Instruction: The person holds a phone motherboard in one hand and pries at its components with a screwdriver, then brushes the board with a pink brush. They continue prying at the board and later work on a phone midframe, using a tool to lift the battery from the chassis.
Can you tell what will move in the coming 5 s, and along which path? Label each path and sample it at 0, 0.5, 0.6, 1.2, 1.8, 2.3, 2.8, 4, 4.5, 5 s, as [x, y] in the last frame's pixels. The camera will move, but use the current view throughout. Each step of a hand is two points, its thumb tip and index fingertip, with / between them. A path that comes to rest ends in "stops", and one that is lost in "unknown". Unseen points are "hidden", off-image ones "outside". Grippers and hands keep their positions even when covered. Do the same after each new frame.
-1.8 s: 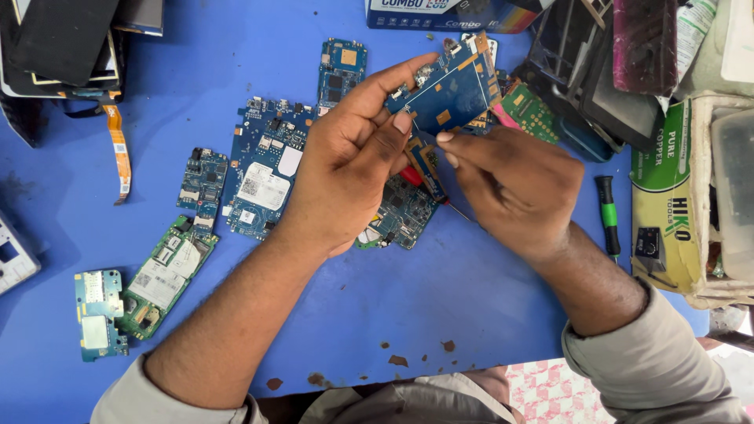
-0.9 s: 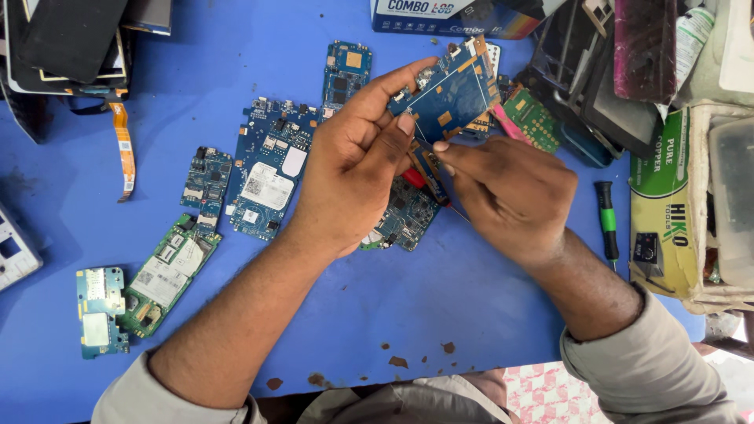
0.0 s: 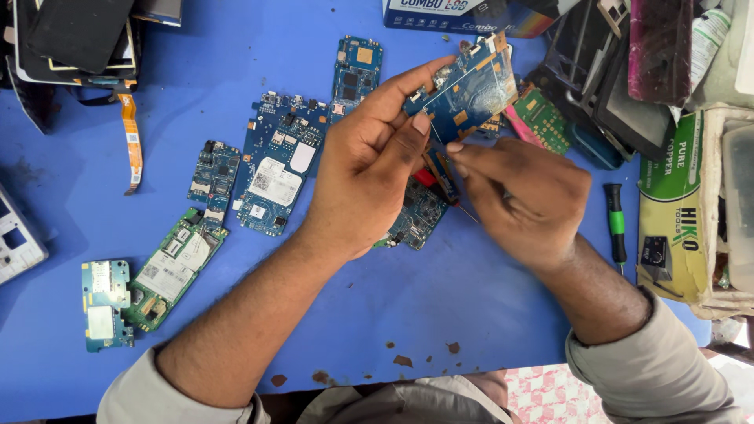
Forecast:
left hand: [430, 124]/[445, 64] [431, 123]/[442, 73] [430, 122]/[442, 72] [429, 121]/[441, 72] [431, 124]/[444, 68] [433, 123]/[446, 66] [437, 130]/[450, 80] [433, 122]/[446, 70] stops

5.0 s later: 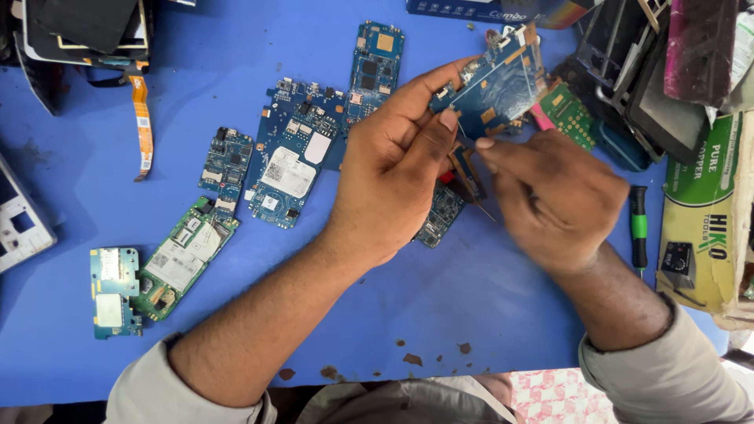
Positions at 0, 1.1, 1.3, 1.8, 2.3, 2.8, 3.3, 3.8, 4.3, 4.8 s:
small metal scraping blade: [469, 144] [465, 149] [465, 149] [466, 149] [464, 149] [465, 151] [463, 150] [466, 150] [461, 154] [456, 158]

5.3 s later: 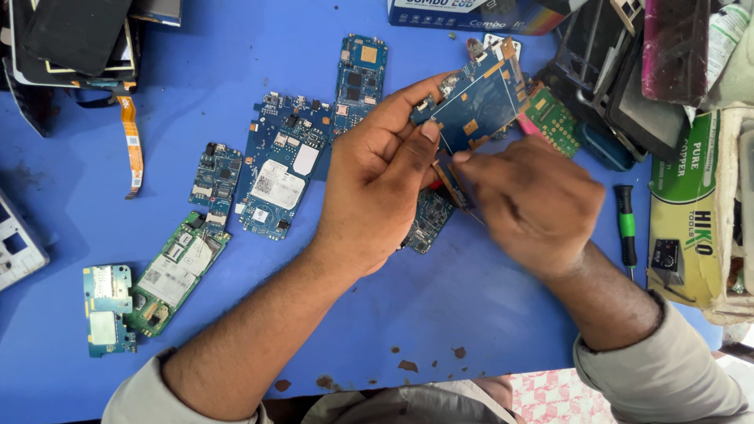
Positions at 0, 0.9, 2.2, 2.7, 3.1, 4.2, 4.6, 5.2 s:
blue phone motherboard with gold edges and a narrow arm: [476, 102] [446, 92] [412, 108] [411, 106] [415, 109] [413, 109] [411, 107] [418, 112]
small metal scraping blade: [447, 158] [454, 145] [466, 133] [471, 135] [480, 132] [475, 132] [463, 137] [475, 132]
left hand: [438, 127]/[452, 78] [414, 98]/[417, 77] [440, 130]/[433, 90] [438, 128]/[432, 92] [439, 131]/[434, 92] [439, 129]/[435, 94] [439, 130]/[434, 94] [444, 134]/[441, 102]
right hand: [481, 166]/[471, 160] [479, 157]/[475, 139] [490, 152]/[488, 137] [505, 151]/[500, 140] [507, 147]/[500, 140] [505, 146]/[495, 137] [501, 146]/[493, 136] [499, 144]/[494, 132]

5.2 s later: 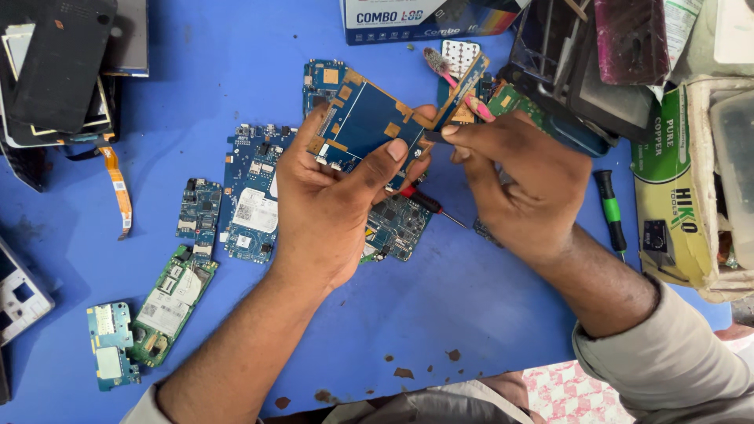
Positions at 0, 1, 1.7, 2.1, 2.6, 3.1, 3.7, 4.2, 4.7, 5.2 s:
small metal scraping blade: [435, 137] [426, 142] [431, 135] [422, 147] [421, 147] [420, 149] [440, 132] [437, 135] [456, 115] [411, 155]
left hand: [400, 144]/[393, 113] [394, 142]/[389, 111] [395, 140]/[388, 111] [396, 139]/[387, 107] [395, 138]/[387, 101] [397, 141]/[389, 105] [401, 144]/[393, 104] [399, 141]/[392, 108] [393, 140]/[386, 107] [389, 138]/[382, 102]
right hand: [461, 145]/[451, 135] [462, 149]/[448, 140] [458, 150]/[446, 138] [456, 149]/[447, 141] [457, 149]/[447, 140] [458, 152]/[447, 143] [459, 149]/[452, 139] [451, 154]/[448, 143] [456, 139]/[459, 135] [441, 158]/[442, 154]

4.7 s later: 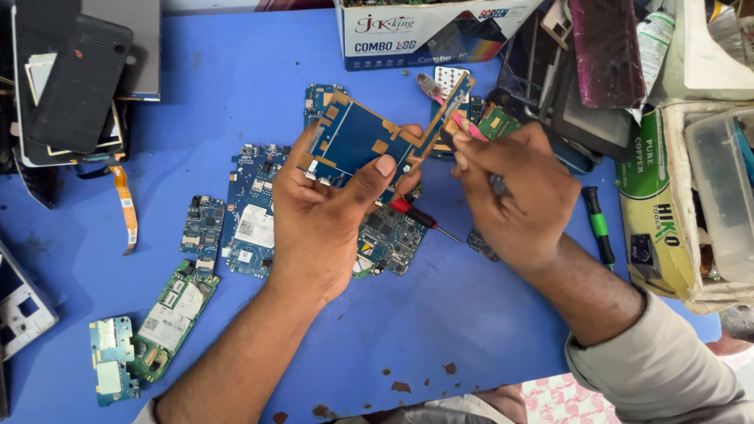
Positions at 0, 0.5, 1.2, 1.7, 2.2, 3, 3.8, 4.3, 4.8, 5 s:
blue phone motherboard with gold edges and a narrow arm: [360, 143] [363, 141] [375, 133] [379, 123] [374, 125] [371, 141] [378, 124] [366, 136] [355, 138] [350, 136]
small metal scraping blade: [448, 138] [406, 175] [414, 169] [436, 151] [417, 166] [415, 171] [426, 158] [497, 93] [467, 140] [535, 73]
left hand: [389, 161]/[382, 132] [385, 159]/[379, 126] [386, 155]/[383, 126] [385, 150]/[392, 126] [387, 149]/[387, 126] [390, 157]/[392, 130] [392, 145]/[389, 116] [383, 149]/[378, 123] [372, 151]/[364, 130] [359, 145]/[356, 134]
right hand: [448, 161]/[450, 156] [434, 178]/[435, 174] [439, 175]/[440, 176] [453, 158]/[452, 151] [447, 169]/[446, 152] [435, 174]/[436, 170] [457, 159]/[459, 153] [507, 116]/[508, 108] [476, 141]/[477, 152] [528, 96]/[533, 81]

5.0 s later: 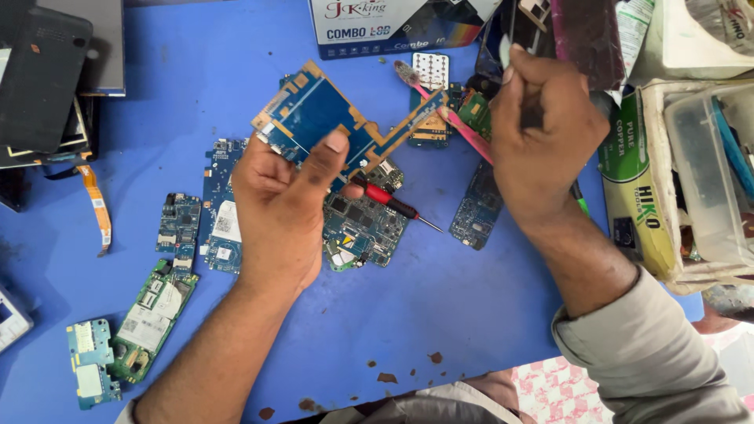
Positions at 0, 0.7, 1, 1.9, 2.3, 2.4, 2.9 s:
blue phone motherboard with gold edges and a narrow arm: [320, 124] [229, 103] [261, 114] [313, 106] [313, 113] [313, 118] [304, 127]
small metal scraping blade: [505, 52] [417, 128] [401, 153] [394, 159] [391, 162] [391, 162] hidden
dark teal circuit board with black chips: [365, 224] [365, 224] [365, 224] [365, 224] [369, 235] [364, 230] [392, 174]
pink toothbrush: [457, 124] [457, 124] [457, 124] [457, 124] [457, 124] [457, 124] [433, 115]
left hand: [329, 132]/[328, 122] [248, 97]/[234, 90] [277, 100]/[271, 99] [301, 76]/[303, 78] [303, 81]/[299, 87] [300, 85]/[298, 96] [271, 88]/[282, 128]
right hand: [504, 78]/[508, 61] [449, 119]/[435, 118] [443, 151]/[422, 139] [419, 227]/[407, 190] [384, 258]/[346, 234] [386, 249]/[347, 233] [438, 155]/[424, 140]

